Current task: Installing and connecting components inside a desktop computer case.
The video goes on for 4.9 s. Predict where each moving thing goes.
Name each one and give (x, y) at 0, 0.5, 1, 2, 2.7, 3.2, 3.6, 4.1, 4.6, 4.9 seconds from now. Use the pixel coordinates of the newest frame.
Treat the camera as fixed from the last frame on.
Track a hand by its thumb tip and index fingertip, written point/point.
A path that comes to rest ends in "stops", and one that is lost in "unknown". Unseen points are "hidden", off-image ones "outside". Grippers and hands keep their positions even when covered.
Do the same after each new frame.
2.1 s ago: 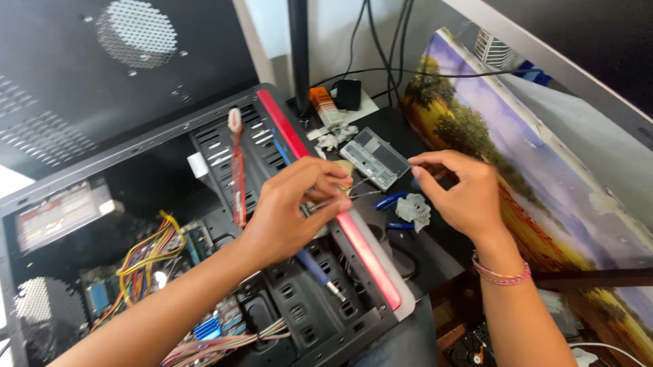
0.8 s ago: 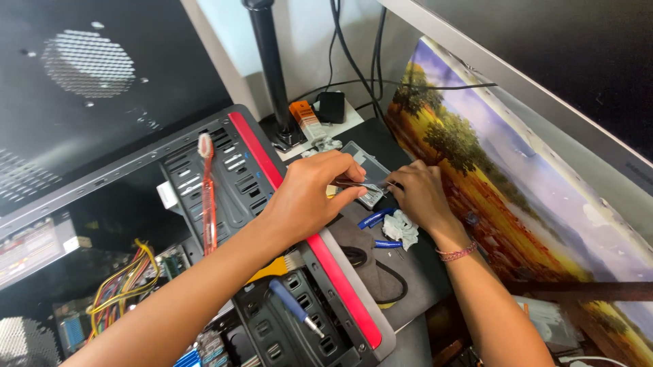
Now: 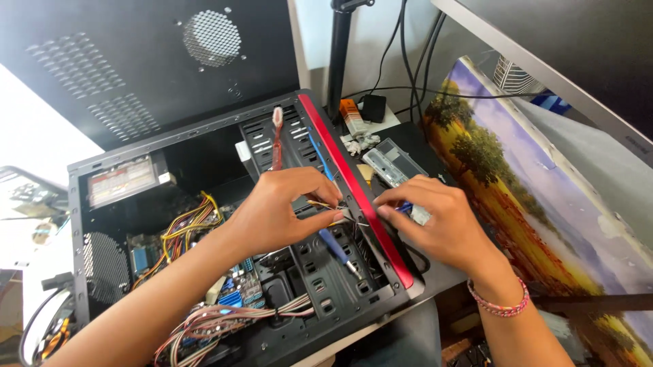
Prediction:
thin black and white wires: (345, 213) (286, 227) (250, 222) (259, 218) (257, 221) (257, 221) (250, 224) (261, 218) (283, 215) (292, 218)
blue-handled screwdriver: (338, 251) (338, 251) (338, 251) (338, 251) (338, 251) (338, 251) (338, 251) (338, 251) (336, 219) (360, 199)
yellow-handled brush: (324, 206) (308, 218) (303, 221) (289, 160) stops
blue-handled paintbrush: (321, 161) (321, 161) (321, 161) (314, 150) (296, 157) (293, 152) (299, 152) stops
translucent red toothbrush: (278, 141) (278, 141) (278, 141) (278, 141) (278, 141) (278, 141) (272, 156) (279, 153) stops
left hand: (339, 217)/(331, 203) (281, 237)/(276, 221) (255, 233)/(244, 222) (259, 225)/(248, 213) (261, 229)/(250, 217) (259, 230)/(250, 217) (261, 234)/(250, 222) (263, 225)/(253, 214) (280, 222)/(272, 212) (290, 223)/(279, 215)
right hand: (382, 213)/(383, 202) (326, 232)/(326, 220) (310, 223)/(310, 216) (331, 196)/(323, 178) (312, 195)/(316, 189) (300, 198)/(292, 183) (270, 214)/(257, 198) (303, 221)/(307, 205) (329, 211)/(338, 199) (350, 206)/(369, 185)

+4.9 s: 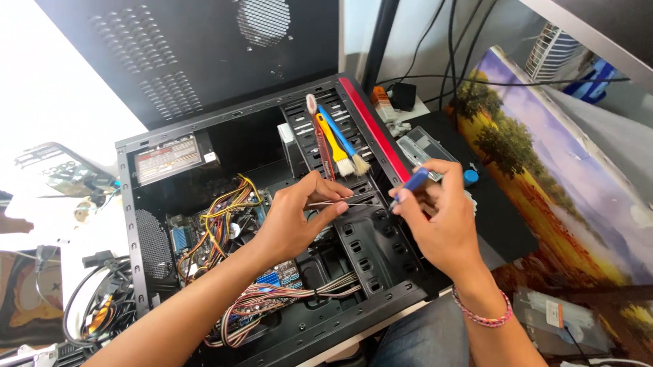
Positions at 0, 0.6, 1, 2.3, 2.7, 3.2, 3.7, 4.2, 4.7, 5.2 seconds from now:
thin black and white wires: (345, 203) (356, 199) (353, 198) (364, 197) (371, 204) stops
blue-handled screwdriver: (410, 187) (403, 190) (394, 198) (394, 195) (394, 198) stops
left hand: (344, 208)/(332, 200) (357, 206)/(350, 191) (353, 206)/(351, 176) (365, 205)/(366, 178) (370, 213)/(372, 200) (371, 213)/(374, 202) (369, 213)/(376, 202) (366, 206)/(368, 195) stops
right hand: (402, 192)/(420, 173) (410, 188)/(408, 178) (401, 195)/(403, 183) (399, 194)/(397, 176) (399, 198)/(404, 187) (401, 199)/(404, 185) (402, 197)/(403, 187) (400, 196)/(393, 183) (403, 195)/(402, 181) (394, 202)/(396, 188)

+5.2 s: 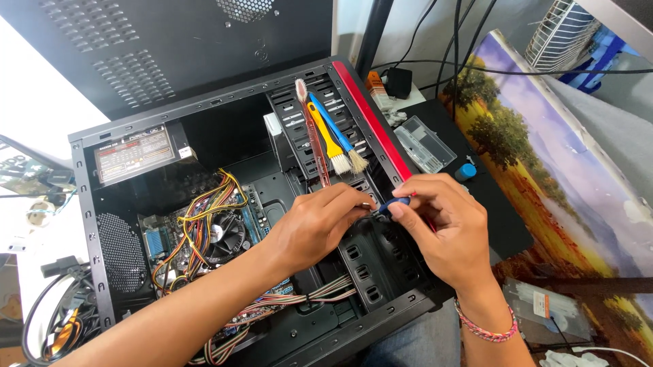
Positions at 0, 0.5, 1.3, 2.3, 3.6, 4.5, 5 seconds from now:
right hand: (395, 207)/(397, 191) (401, 202)/(392, 190) (404, 196)/(395, 176) (391, 201)/(389, 181) (403, 203)/(396, 188) (401, 203)/(398, 187) (399, 205)/(401, 185)

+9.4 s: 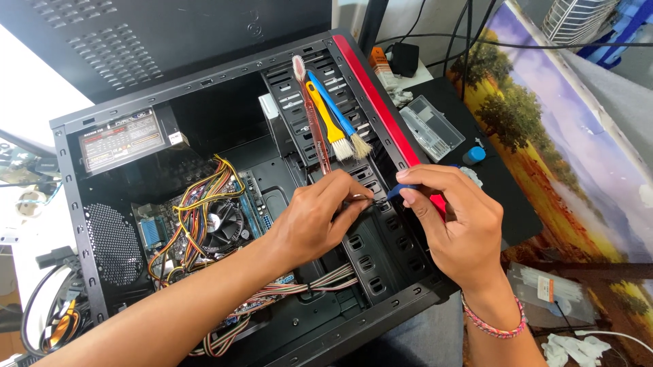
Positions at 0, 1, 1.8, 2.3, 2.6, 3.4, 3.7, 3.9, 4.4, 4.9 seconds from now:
left hand: (365, 206)/(363, 195) (365, 210)/(359, 199) (359, 205)/(356, 195) (359, 205)/(355, 194) (360, 205)/(355, 194) (361, 211)/(358, 199) (361, 210)/(355, 202) (363, 210)/(351, 204) stops
right hand: (402, 190)/(405, 176) (409, 186)/(413, 173) (401, 191)/(405, 173) (411, 186)/(404, 170) (411, 188)/(403, 172) (414, 186)/(411, 172) (408, 185)/(414, 173) (410, 185)/(417, 170) (408, 185)/(418, 162) (406, 190)/(410, 173)

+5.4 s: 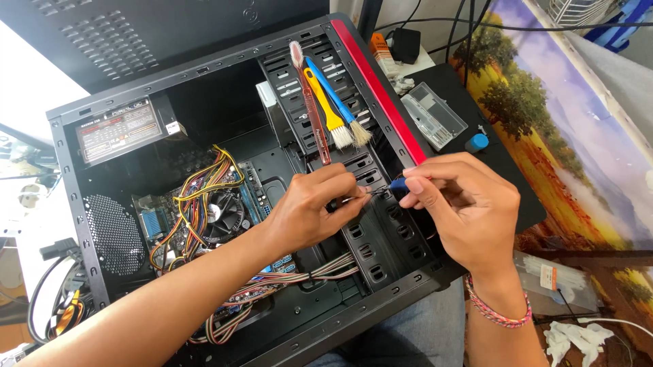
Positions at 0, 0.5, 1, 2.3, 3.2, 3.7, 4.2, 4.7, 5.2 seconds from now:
right hand: (414, 177)/(413, 168) (422, 173)/(416, 161) (418, 174)/(419, 163) (416, 178)/(406, 162) (412, 184)/(413, 164) (414, 183)/(413, 166) (410, 188)/(417, 162) (407, 193)/(414, 180) (415, 190)/(410, 175)

